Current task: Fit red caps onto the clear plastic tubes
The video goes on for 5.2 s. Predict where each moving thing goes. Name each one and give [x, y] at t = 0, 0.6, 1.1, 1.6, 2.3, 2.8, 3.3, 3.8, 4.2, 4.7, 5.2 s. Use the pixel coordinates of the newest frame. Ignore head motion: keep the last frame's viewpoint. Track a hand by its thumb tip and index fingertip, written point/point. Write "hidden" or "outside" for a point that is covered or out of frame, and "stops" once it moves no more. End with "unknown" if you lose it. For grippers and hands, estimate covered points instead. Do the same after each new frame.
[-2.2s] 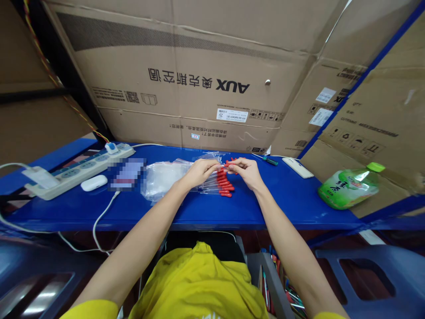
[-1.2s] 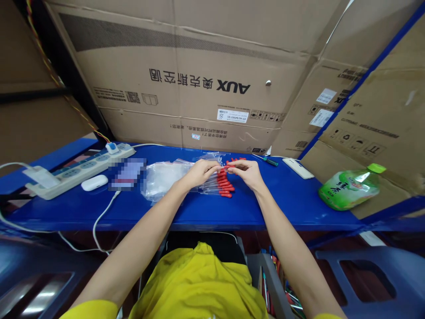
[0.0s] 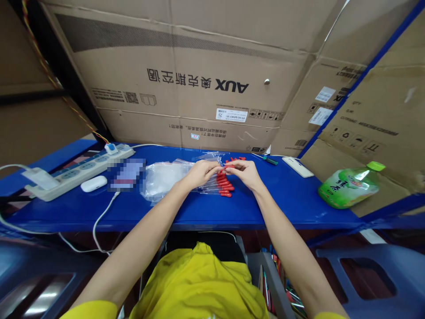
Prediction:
clear plastic tube: [218, 168] [219, 169] [220, 166] [219, 167] [219, 167] [218, 168] [219, 168] [218, 169] [218, 168] [212, 171] [209, 172]
left hand: [222, 168]/[220, 174] [223, 170]/[221, 176] [221, 166]/[220, 171] [220, 166]/[220, 171] [223, 168]/[223, 175] [221, 168]/[221, 172] [224, 168]/[223, 174] [222, 169]/[221, 175] [223, 168]/[222, 172] [206, 163]/[208, 162] [204, 166]/[207, 166]

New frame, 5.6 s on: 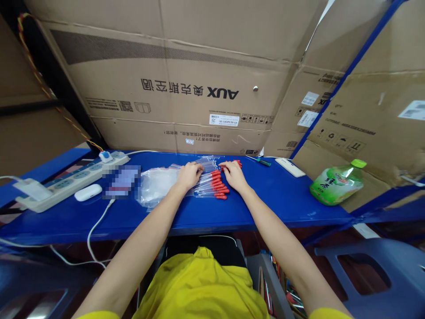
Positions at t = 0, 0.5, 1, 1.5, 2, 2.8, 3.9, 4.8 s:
red cap: hidden hidden hidden hidden [239, 165] [239, 165] [220, 167] [218, 167]
left hand: [201, 171]/[203, 170] [201, 170]/[202, 171] [212, 168]/[214, 164] [209, 165]/[210, 167] [209, 166]/[210, 168] [210, 165]/[210, 168] [215, 168]/[216, 171] [213, 169]/[215, 169]
right hand: [225, 168]/[218, 166] [220, 171]/[219, 172] [216, 167]/[214, 167] [230, 167]/[227, 166] [235, 166]/[236, 164] [238, 166]/[238, 167] [218, 168]/[216, 166] [216, 167]/[215, 167]

